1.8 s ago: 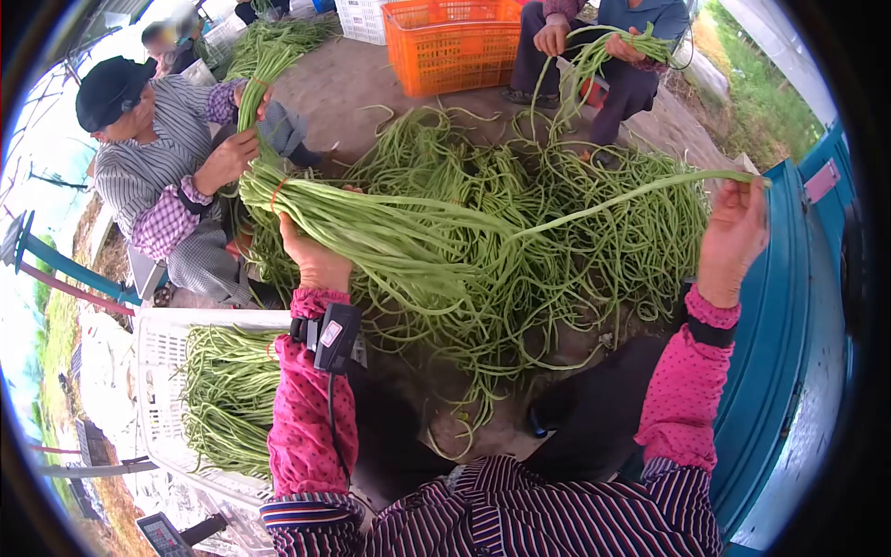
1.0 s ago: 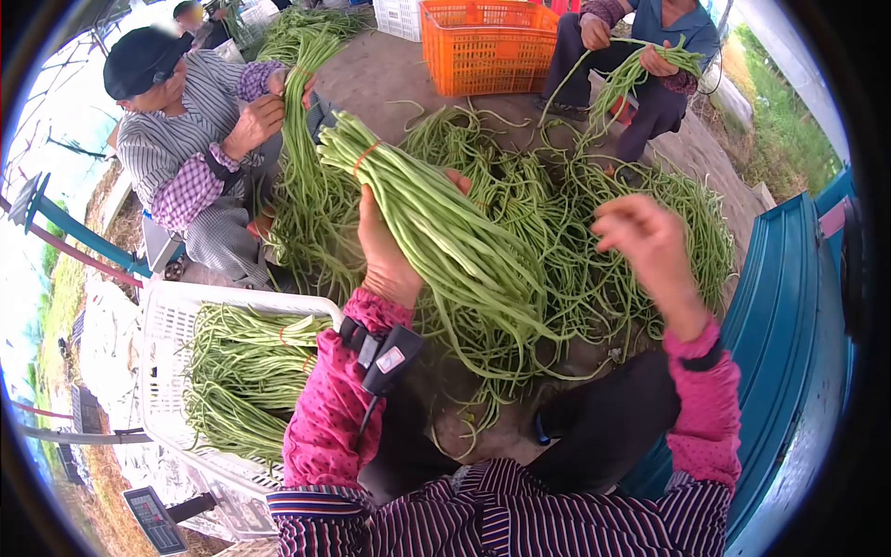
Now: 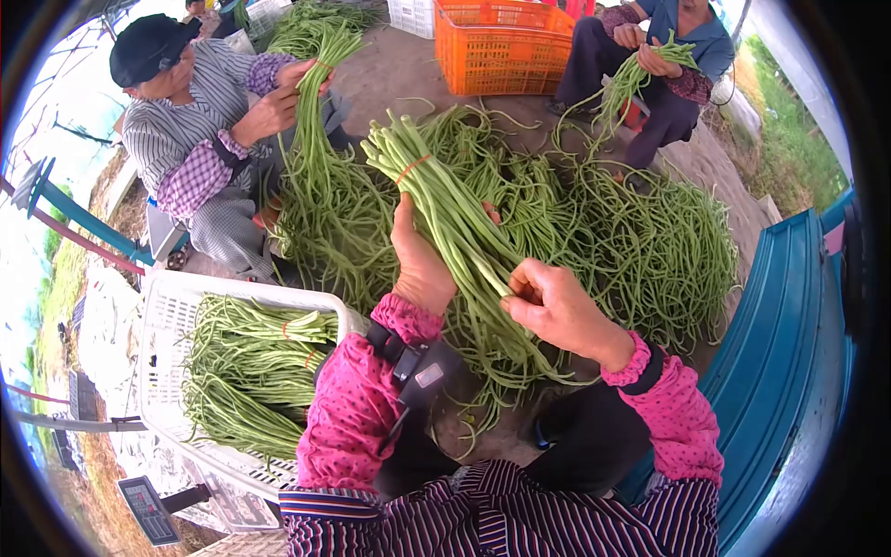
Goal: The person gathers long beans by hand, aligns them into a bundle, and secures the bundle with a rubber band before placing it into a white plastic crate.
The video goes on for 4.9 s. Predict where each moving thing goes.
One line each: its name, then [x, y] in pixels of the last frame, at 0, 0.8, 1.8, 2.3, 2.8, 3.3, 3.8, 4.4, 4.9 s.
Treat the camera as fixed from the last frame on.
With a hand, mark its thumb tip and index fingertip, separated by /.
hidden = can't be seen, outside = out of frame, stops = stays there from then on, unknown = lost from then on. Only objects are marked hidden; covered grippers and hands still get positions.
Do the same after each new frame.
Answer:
banded bundle of long beans: [451, 226] [445, 252] [441, 270] [448, 249] [472, 221] [459, 210] [454, 227] [428, 222] [441, 216]
pale long bean: [501, 290] [709, 263] [694, 271] hidden hidden hidden hidden hidden hidden
light green long bean: hidden hidden hidden hidden hidden [511, 271] [515, 304] [745, 314] hidden
left hand: [406, 194]/[469, 189] [357, 192]/[400, 178] [372, 197]/[409, 197] [403, 194]/[450, 201] [427, 177]/[498, 180] [417, 177]/[488, 171] [406, 187]/[463, 184] [370, 176]/[421, 162] [391, 172]/[450, 162]
right hand: [507, 302]/[518, 293] [740, 217]/[727, 220] [826, 198]/[821, 201] [791, 176]/[791, 179] [563, 233]/[558, 219] [513, 286]/[524, 272] [517, 319]/[528, 317] [769, 249]/[758, 243] [714, 212]/[715, 199]

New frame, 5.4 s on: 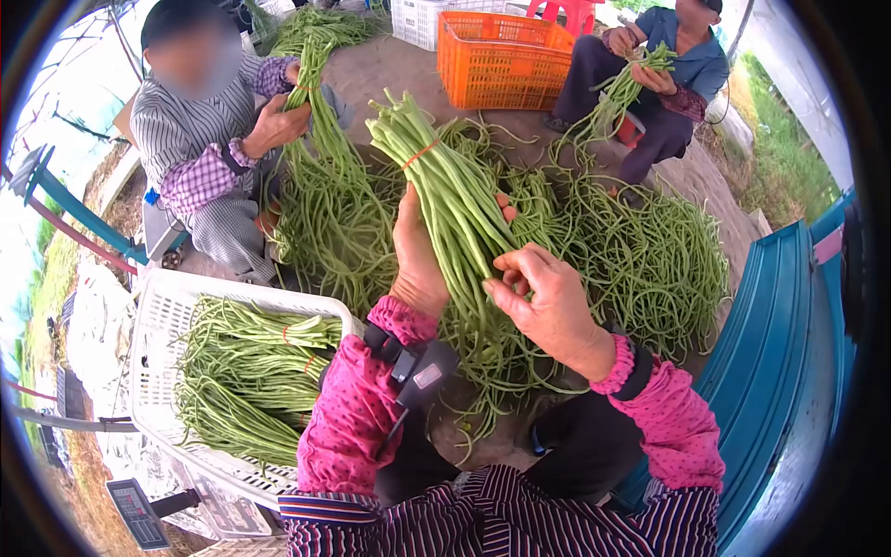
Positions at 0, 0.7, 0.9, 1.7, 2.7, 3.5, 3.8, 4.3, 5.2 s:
banded bundle of long beans: [457, 212] [437, 232] [424, 229] [432, 218] [404, 226] [403, 223] [424, 222] [444, 221] [517, 206]
light green long bean: [490, 278] [529, 380] [660, 278] hidden hidden hidden hidden hidden hidden
light green long bean: hidden hidden hidden [488, 290] [572, 331] hidden hidden hidden hidden
left hand: [410, 182]/[481, 177] [380, 181]/[426, 171] [370, 179]/[414, 162] [373, 179]/[435, 161] [339, 192]/[378, 169] [351, 188]/[393, 175] [378, 191]/[435, 189] [404, 195]/[458, 199] [461, 184]/[497, 197]
right hand: [495, 284]/[505, 276] [538, 398]/[545, 388] [666, 283]/[663, 286] [488, 301]/[503, 287] [587, 351]/[597, 348] [692, 224]/[704, 204] [530, 256]/[548, 214] [453, 317]/[488, 215] [550, 277]/[493, 253]

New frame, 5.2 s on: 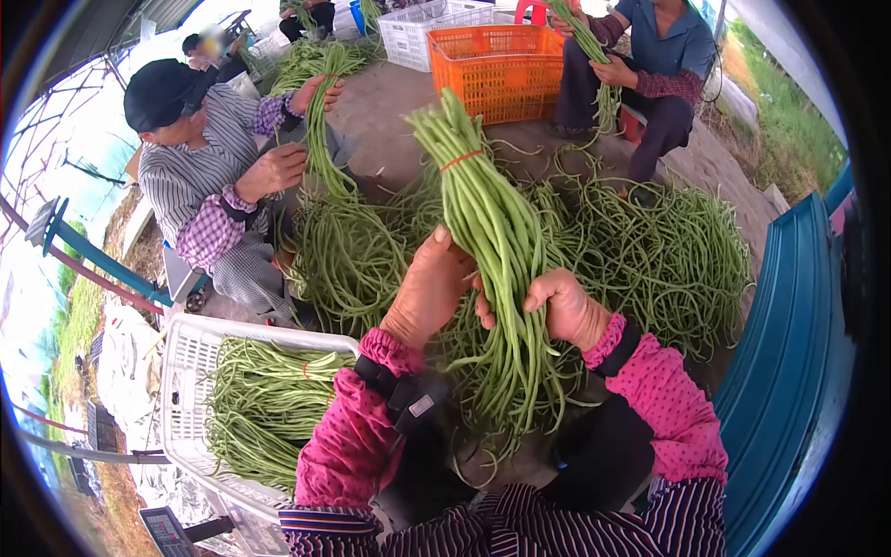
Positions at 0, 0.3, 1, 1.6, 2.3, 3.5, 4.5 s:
banded bundle of long beans: [498, 237] [478, 267] [460, 269] [458, 269] [471, 264] [481, 291] [486, 306]
light green long bean: hidden hidden hidden hidden [499, 276] [514, 313] [522, 347]
left hand: [436, 225]/[481, 229] [437, 224]/[497, 234] [406, 223]/[469, 220] [408, 224]/[479, 234] [454, 243]/[487, 242] [463, 249]/[481, 255] [464, 259]/[484, 268]
right hand: [538, 306]/[480, 286] [511, 320]/[466, 302] [510, 265]/[488, 275] [509, 264]/[503, 276] [505, 287]/[508, 273] [517, 323]/[529, 327] [521, 357]/[530, 363]

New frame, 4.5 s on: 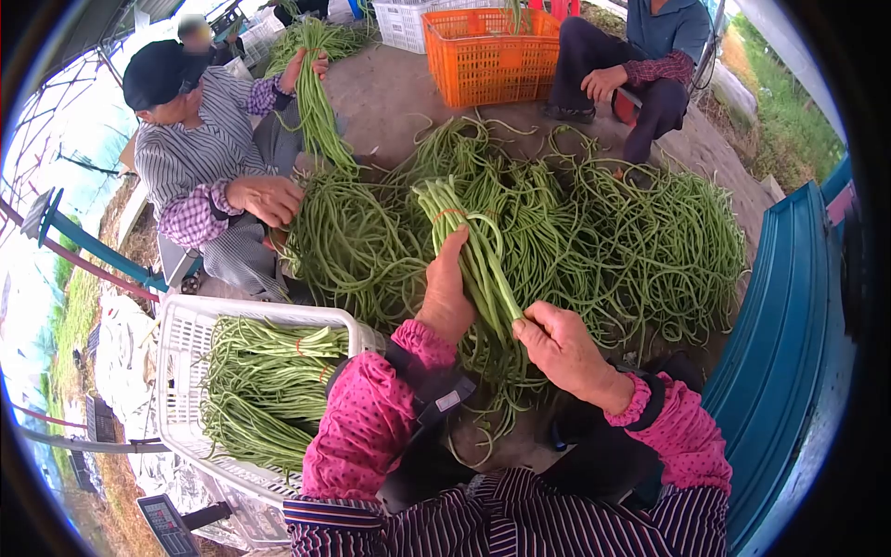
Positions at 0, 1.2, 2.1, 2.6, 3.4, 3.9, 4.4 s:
banded bundle of long beans: [480, 276] [506, 276] [530, 288] [534, 282] [545, 286] [531, 285] [514, 280]
left hand: [458, 227]/[478, 237] [487, 265]/[529, 290] [530, 268]/[550, 298] [548, 276]/[550, 286] [552, 292]/[561, 301] [540, 292]/[544, 300] [503, 238]/[535, 252]
right hand: [516, 325]/[525, 332] [662, 214]/[663, 195] [564, 243]/[567, 247] [571, 248]/[571, 254] [591, 212]/[588, 218] [580, 239]/[581, 220] [555, 247]/[561, 249]

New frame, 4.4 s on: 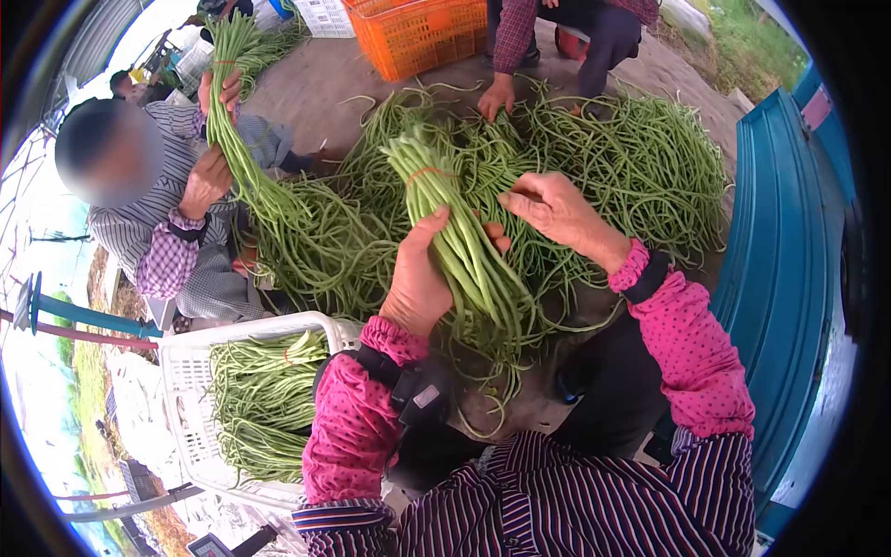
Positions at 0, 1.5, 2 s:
banded bundle of long beans: [462, 248] [433, 220] [425, 228]
light green long bean: hidden [487, 203] [455, 250]
left hand: [438, 206]/[479, 213] [440, 214]/[437, 195] [433, 204]/[421, 192]
right hand: [502, 202]/[512, 202] [492, 209]/[481, 207] [455, 264]/[463, 270]

